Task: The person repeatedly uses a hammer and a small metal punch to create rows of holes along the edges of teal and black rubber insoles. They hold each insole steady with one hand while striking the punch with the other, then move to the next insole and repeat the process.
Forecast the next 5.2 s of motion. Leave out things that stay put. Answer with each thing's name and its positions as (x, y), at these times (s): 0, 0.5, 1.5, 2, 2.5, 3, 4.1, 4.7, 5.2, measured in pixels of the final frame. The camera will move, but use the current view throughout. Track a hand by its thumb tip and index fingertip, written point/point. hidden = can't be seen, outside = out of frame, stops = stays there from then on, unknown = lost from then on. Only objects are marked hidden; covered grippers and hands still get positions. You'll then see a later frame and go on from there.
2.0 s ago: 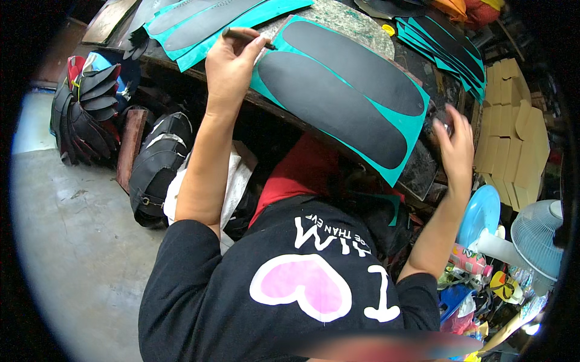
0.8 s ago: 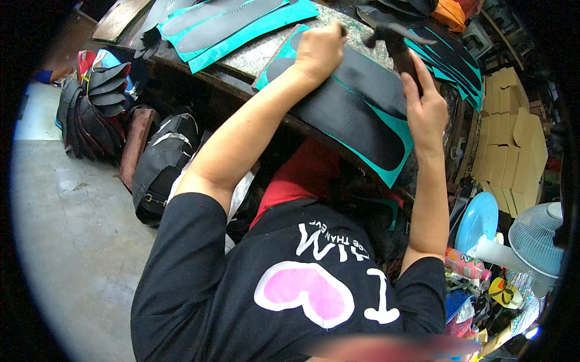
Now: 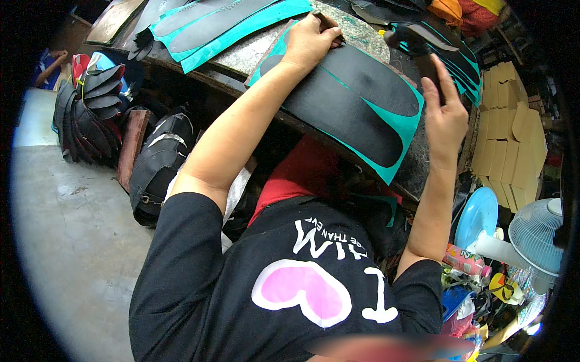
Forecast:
claw hammer: (422, 58) (420, 68) (425, 75) (423, 71) (423, 78) (395, 46) (406, 54) (424, 69) (412, 60)
small metal punch: (329, 27) (332, 28) (356, 35) (374, 44) (315, 25) (346, 30) (356, 32) (356, 32) (362, 39)
left hand: (339, 29)/(335, 27) (345, 30)/(341, 29) (364, 43)/(360, 38) (373, 50)/(366, 41) (326, 27)/(321, 26) (339, 34)/(334, 27) (353, 39)/(351, 31) (358, 39)/(356, 35) (362, 39)/(358, 32)
right hand: (424, 80)/(437, 58) (424, 89)/(434, 69) (426, 93)/(436, 72) (428, 94)/(440, 73) (429, 98)/(437, 80) (405, 64)/(413, 39) (409, 73)/(415, 50) (426, 86)/(436, 65) (417, 83)/(425, 59)

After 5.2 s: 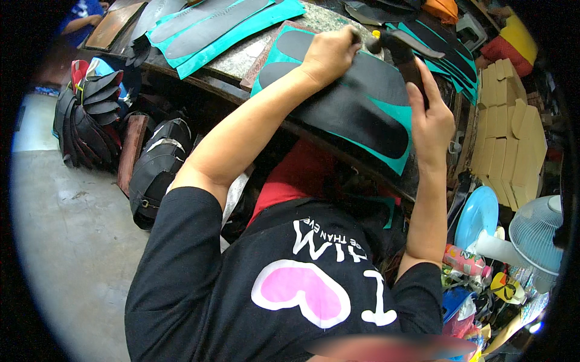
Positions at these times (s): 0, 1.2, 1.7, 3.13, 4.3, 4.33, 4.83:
claw hammer: (405, 60) (434, 41) (449, 45) (389, 51) (406, 62) (408, 63) (461, 44)
small metal punch: (355, 40) (330, 29) (339, 29) (344, 33) (317, 19) (311, 15) (326, 29)
left hand: (356, 40)/(351, 34) (339, 35)/(334, 30) (345, 38)/(342, 33) (340, 39)/(337, 32) (338, 26)/(334, 24) (329, 19)/(327, 18) (338, 36)/(332, 30)
right hand: (411, 83)/(418, 58) (422, 68)/(432, 43) (431, 75)/(445, 50) (405, 72)/(413, 46) (410, 82)/(416, 62) (413, 85)/(419, 65) (442, 75)/(457, 46)

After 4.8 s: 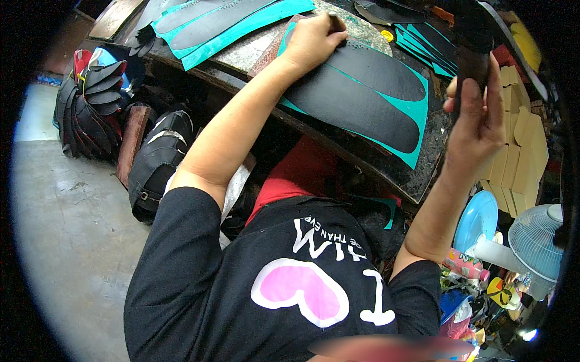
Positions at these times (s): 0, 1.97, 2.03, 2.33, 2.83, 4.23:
claw hammer: (472, 50) (428, 130) (426, 128) (425, 119) (420, 118) (435, 96)
small metal punch: (336, 26) (274, 40) (274, 44) (272, 46) (322, 51) (336, 53)
teal sheet with two black insoles: (353, 85) (349, 81) (350, 78) (345, 82) (342, 72) (342, 72)
left hand: (347, 34)/(341, 28) (283, 29)/(285, 30) (282, 44)/(282, 44) (283, 48)/(285, 48) (332, 53)/(327, 50) (344, 55)/(340, 51)
right hand: (452, 79)/(469, 52) (419, 148)/(427, 141) (413, 149)/(423, 141) (413, 145)/(424, 136) (419, 143)/(425, 126) (434, 126)/(449, 101)

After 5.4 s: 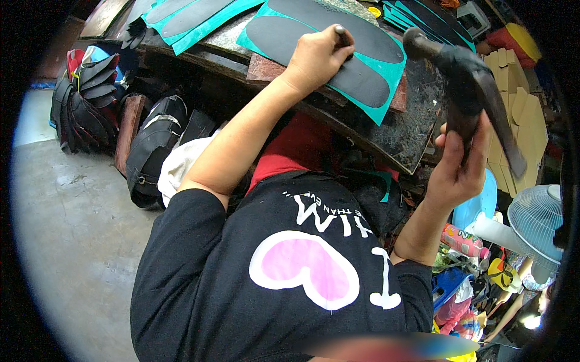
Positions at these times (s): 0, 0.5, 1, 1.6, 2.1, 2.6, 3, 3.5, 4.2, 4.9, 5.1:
claw hammer: (464, 91) (475, 100) (426, 85) (418, 56) (467, 70) (473, 84) (446, 76) (442, 82) (417, 79) (449, 63) (437, 71)
small metal punch: (343, 38) (352, 45) (308, 22) (334, 31) (330, 29) (333, 31) (334, 37) (340, 41) (317, 30) (327, 32) (353, 43)
left hand: (351, 49)/(346, 40) (362, 55)/(356, 48) (320, 24)/(315, 22) (335, 38)/(331, 31) (340, 40)/(334, 30) (343, 40)/(338, 33) (343, 40)/(339, 37) (352, 46)/(346, 41) (326, 33)/(321, 28) (336, 38)/(331, 32) (351, 51)/(349, 44)
right hand: (447, 125)/(467, 106) (457, 133)/(480, 115) (425, 114)/(438, 95) (410, 87)/(428, 62) (436, 99)/(457, 80) (447, 115)/(463, 98) (439, 110)/(456, 91) (441, 115)/(456, 93) (419, 106)/(431, 85) (447, 103)/(464, 82) (422, 102)/(437, 81)

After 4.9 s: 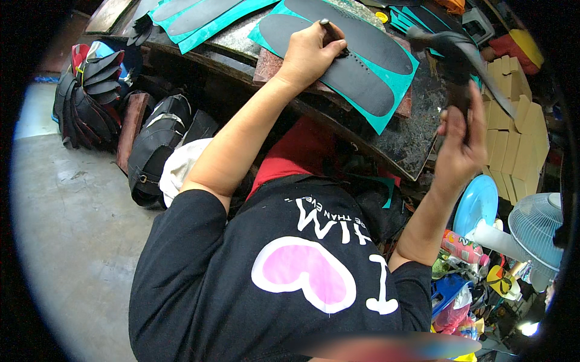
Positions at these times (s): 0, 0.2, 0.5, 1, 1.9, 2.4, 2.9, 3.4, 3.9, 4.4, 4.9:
claw hammer: (456, 71) (443, 79) (458, 81) (445, 86) (443, 72) (436, 75) (433, 85) (430, 100) (472, 109) (408, 93) (429, 77)
small metal punch: (334, 36) (361, 48) (337, 39) (344, 44) (328, 36) (332, 36) (335, 41) (335, 41) (368, 59) (315, 33) (339, 35)
left hand: (343, 42)/(338, 36) (358, 56)/(356, 49) (347, 44)/(343, 40) (353, 47)/(347, 42) (337, 40)/(332, 35) (341, 39)/(338, 35) (348, 44)/(343, 39) (347, 45)/(343, 41) (361, 68)/(364, 59) (327, 33)/(323, 30) (349, 38)/(345, 34)
right hand: (452, 111)/(469, 90) (427, 109)/(443, 89) (451, 115)/(467, 96) (443, 115)/(459, 94) (439, 109)/(455, 86) (435, 106)/(448, 85) (429, 112)/(443, 92) (424, 129)/(438, 107) (450, 141)/(472, 119) (381, 126)/(391, 116) (426, 100)/(434, 86)

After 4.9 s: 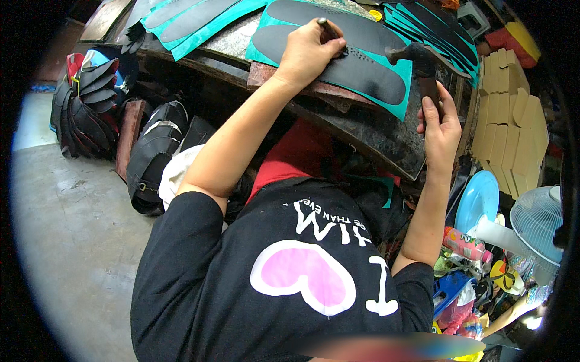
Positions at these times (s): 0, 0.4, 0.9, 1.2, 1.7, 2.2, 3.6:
claw hammer: (426, 74) (478, 73) (453, 76) (413, 77) (442, 76) (421, 85) hidden
small metal punch: (333, 35) (348, 37) (341, 36) (366, 44) (334, 34) (328, 30) outside
teal sheet with two black insoles: (333, 51) (333, 51) (333, 51) (333, 51) (333, 51) (333, 51) outside
left hand: (343, 38)/(339, 34) (356, 47)/(350, 37) (352, 42)/(346, 36) (365, 52)/(360, 46) (345, 39)/(339, 36) (342, 31)/(338, 31) outside
right hand: (423, 99)/(431, 84) (450, 99)/(476, 73) (448, 113)/(469, 89) (409, 98)/(426, 74) (436, 109)/(452, 86) (420, 109)/(432, 89) (397, 89)/(384, 78)

